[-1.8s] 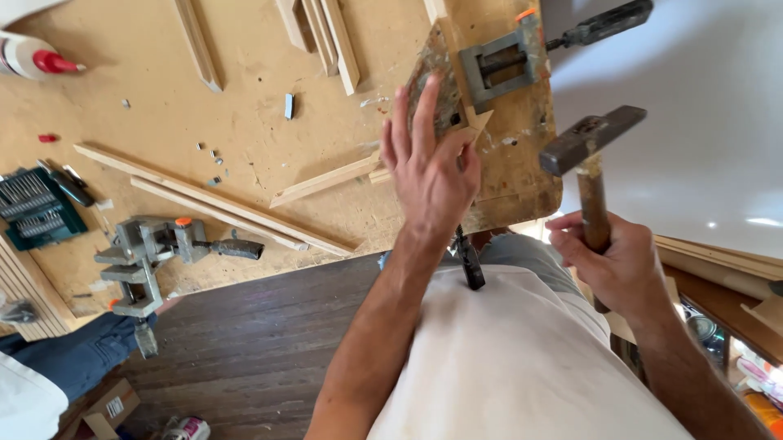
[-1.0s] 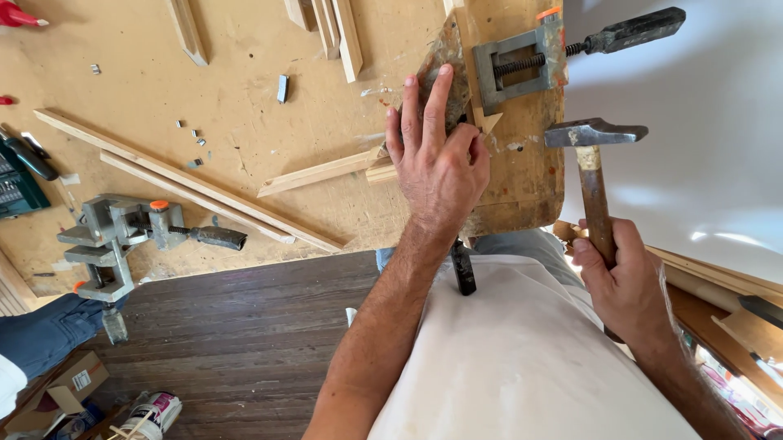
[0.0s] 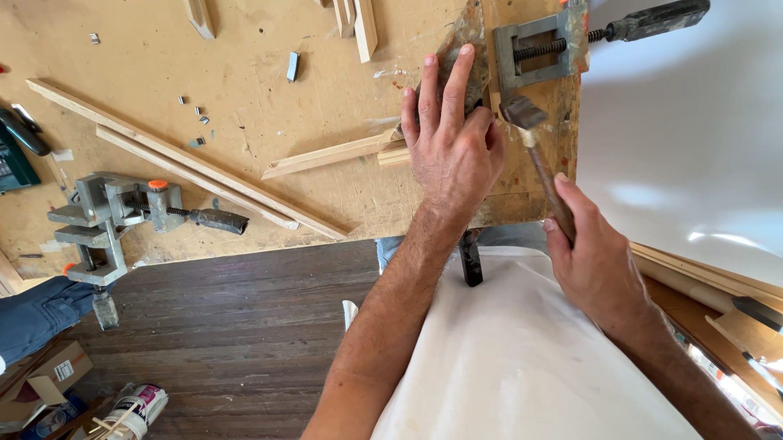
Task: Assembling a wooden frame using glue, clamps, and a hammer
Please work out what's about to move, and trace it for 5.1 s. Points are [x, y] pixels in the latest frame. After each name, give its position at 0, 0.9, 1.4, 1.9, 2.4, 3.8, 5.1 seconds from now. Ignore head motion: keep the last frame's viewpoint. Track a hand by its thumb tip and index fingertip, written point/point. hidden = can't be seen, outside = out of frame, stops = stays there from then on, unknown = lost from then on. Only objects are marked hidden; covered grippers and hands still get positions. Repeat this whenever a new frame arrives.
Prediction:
wooden-handled hammer: [547, 177] [552, 182] [549, 174] [597, 226] [535, 223] [555, 215] [123, 24]
paint-stained triangular plate: [465, 39] [466, 38] [465, 36] [467, 50] [484, 59] [482, 58] [464, 103]
left hand: [484, 116]/[482, 136] [486, 116]/[484, 130] [489, 116]/[487, 129] [474, 97]/[453, 2] [479, 99]/[480, 2] [476, 98]/[477, 1] [175, 30]/outside
right hand: [550, 226]/[562, 183] [552, 226]/[567, 187] [549, 225]/[563, 177] [563, 292]/[565, 272] [525, 298]/[546, 261] [529, 287]/[555, 262] [396, 279]/[403, 252]

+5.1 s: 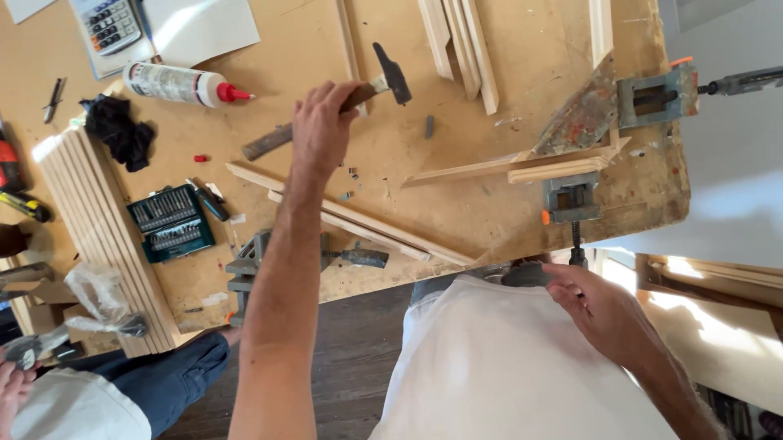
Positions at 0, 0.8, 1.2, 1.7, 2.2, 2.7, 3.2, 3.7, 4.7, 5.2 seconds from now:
wooden-handled hammer: [336, 110] [350, 84] stops
L-shaped wooden frame piece: [514, 161] [514, 161] [514, 161] [514, 161] [514, 161] [514, 161] [514, 161] [514, 161] [588, 182] [602, 179]
gray corner clamp: [642, 103] [642, 103] [638, 135] [643, 138] [637, 144] [635, 146] [634, 143] [628, 144] [590, 154] [590, 154]
left hand: [358, 112]/[361, 84] [447, 156]/[453, 159] [579, 295]/[568, 288] [604, 296]/[596, 289] [525, 293]/[557, 308] [546, 301]/[538, 293] [535, 285]/[516, 285] [585, 215]/[532, 211] [569, 191]/[522, 169] [555, 181]/[532, 161]
right hand: [554, 289]/[548, 268] [713, 131]/[740, 80] [715, 149]/[696, 146] [733, 142]/[733, 111] [750, 137]/[752, 149] [750, 156]/[746, 139] [743, 147]/[750, 115] [629, 162]/[638, 115] [619, 102]/[582, 112] [635, 76]/[603, 88]

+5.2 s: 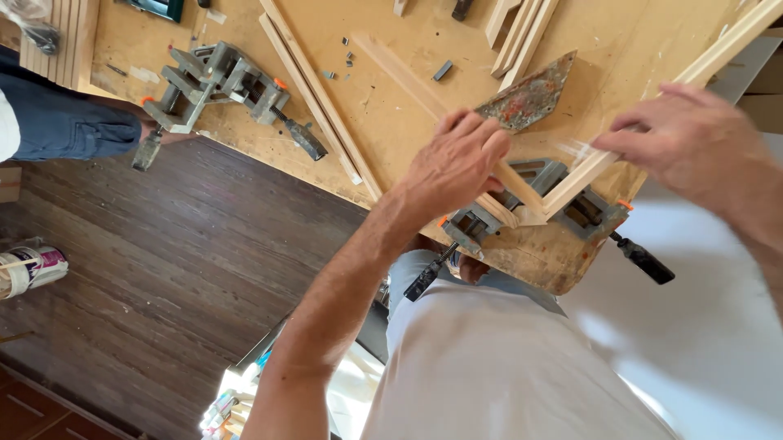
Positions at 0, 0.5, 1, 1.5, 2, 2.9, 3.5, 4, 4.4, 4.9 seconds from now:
L-shaped wooden frame piece: [538, 208] outside [501, 148] [340, 139] [317, 131] [307, 84] [306, 72] [95, 62] [154, 108] outside
left hand: [504, 183]/[500, 149] [516, 200]/[480, 148] [387, 251]/[382, 229] [277, 215]/[276, 199] [237, 213]/[238, 197] [224, 182]/[222, 168] [204, 170]/[213, 155] [35, 145]/[66, 140] [91, 191]/[116, 186] [22, 107]/[45, 107]
right hand: [628, 145]/[599, 135] outside [430, 207]/[431, 179] [373, 129]/[370, 132] [414, 173]/[372, 155] [544, 319]/[590, 283] [557, 351]/[575, 325] unknown

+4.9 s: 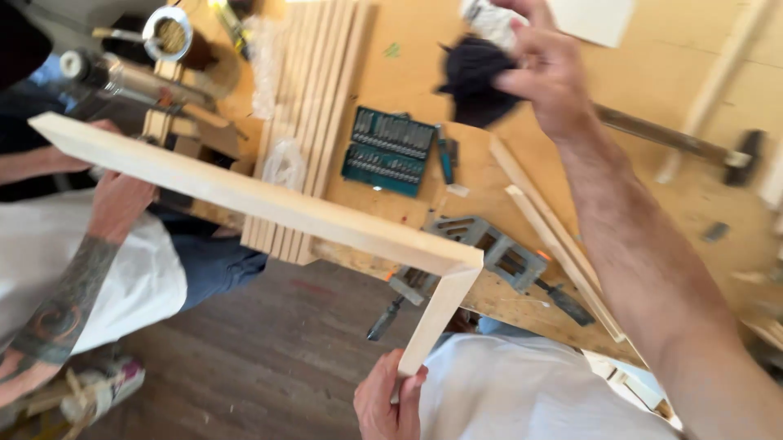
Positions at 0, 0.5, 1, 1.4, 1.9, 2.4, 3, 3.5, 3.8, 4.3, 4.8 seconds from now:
L-shaped wooden frame piece: [465, 260] [628, 308] [636, 359] [616, 373] [574, 370] [583, 378] [675, 395] [680, 356] [671, 351] [678, 351] [682, 366]
black rag: [480, 81] outside outside [756, 384] outside outside outside outside outside outside outside
left hand: [415, 371]/[413, 357] [503, 402]/[502, 380] [544, 420]/[549, 399] [540, 426]/[540, 407] [507, 439]/[506, 418] [504, 438]/[504, 422] [574, 412]/[578, 396] [595, 363]/[595, 348] [587, 358]/[591, 343] [592, 361]/[602, 349] [593, 367]/[617, 357]
right hand: [495, 81]/[515, 77] [610, 399]/[588, 343] [641, 401]/[655, 369] [619, 359]/[662, 340] [744, 349]/[776, 362] [619, 337]/[659, 325] [765, 296]/[780, 292] [776, 428]/[780, 397] [776, 439]/outside outside/[779, 423] [748, 427]/[763, 410]

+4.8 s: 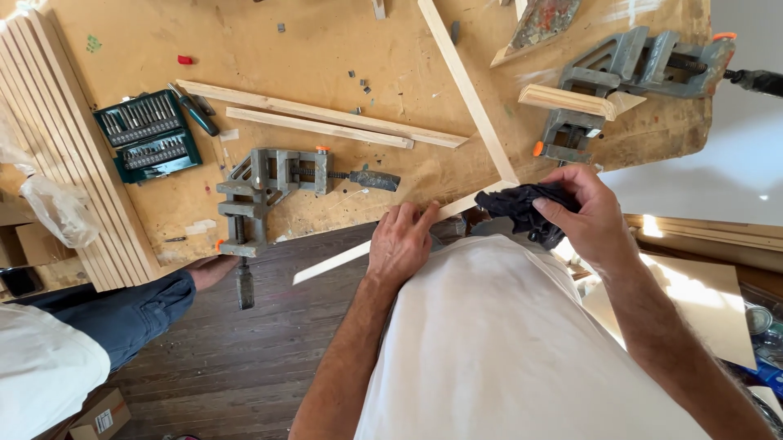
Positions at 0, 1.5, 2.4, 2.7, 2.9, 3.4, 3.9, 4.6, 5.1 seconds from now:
L-shaped wooden frame piece: [508, 181] [503, 191] [545, 166] [544, 167] [536, 174] stops
gray corner clamp: [618, 64] [570, 87] [589, 75] stops
black rag: [529, 208] [579, 71] [578, 219] [573, 226] [522, 228] [499, 234] [492, 224] [472, 217] [467, 223]
left hand: [424, 227]/[434, 206] [413, 226]/[432, 209] [435, 207]/[453, 195] [437, 208]/[452, 194] [477, 218]/[470, 184] [499, 228]/[494, 206] [464, 239]/[483, 227] [464, 225]/[430, 177] [447, 238]/[451, 209]
right hand: [537, 202]/[545, 179] [568, 40]/[618, 34] [557, 220]/[565, 197] [564, 229]/[572, 206] [540, 247]/[544, 212] [509, 243]/[516, 194] [514, 226]/[527, 211] [495, 213]/[474, 213] [500, 212]/[485, 216]

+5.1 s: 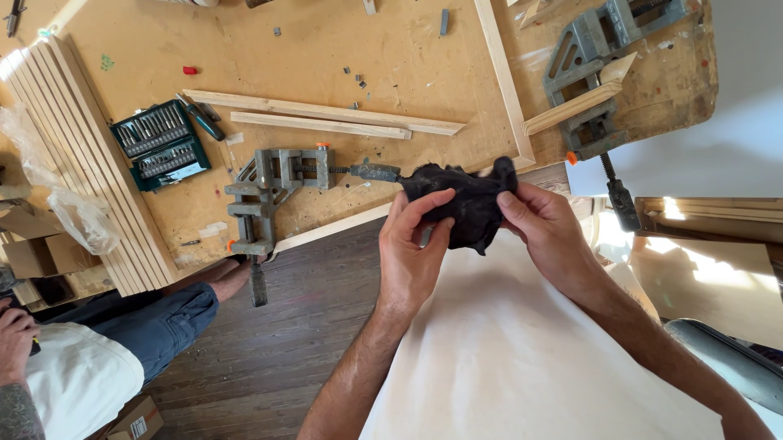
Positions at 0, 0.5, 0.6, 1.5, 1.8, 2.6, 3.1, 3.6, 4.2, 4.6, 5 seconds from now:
black rag: [465, 205] [484, 192] [483, 202] [493, 193] [497, 183] [457, 208] [516, 235] [537, 179] [555, 180] [539, 173] [526, 178]
left hand: [446, 222]/[447, 192] [466, 234]/[442, 184] [469, 232]/[447, 185] [457, 210]/[450, 213] [431, 198]/[416, 180] [461, 207]/[419, 172] [487, 249]/[501, 237] [487, 178]/[499, 174] stops
right hand: [497, 192]/[483, 197] [486, 213]/[491, 188] [486, 213]/[494, 184] [498, 220]/[510, 201] [493, 213]/[509, 243] [478, 217]/[480, 206] [511, 212]/[511, 192] [544, 191]/[535, 171] [561, 195]/[556, 180] [544, 189]/[538, 174] [534, 192]/[529, 180]

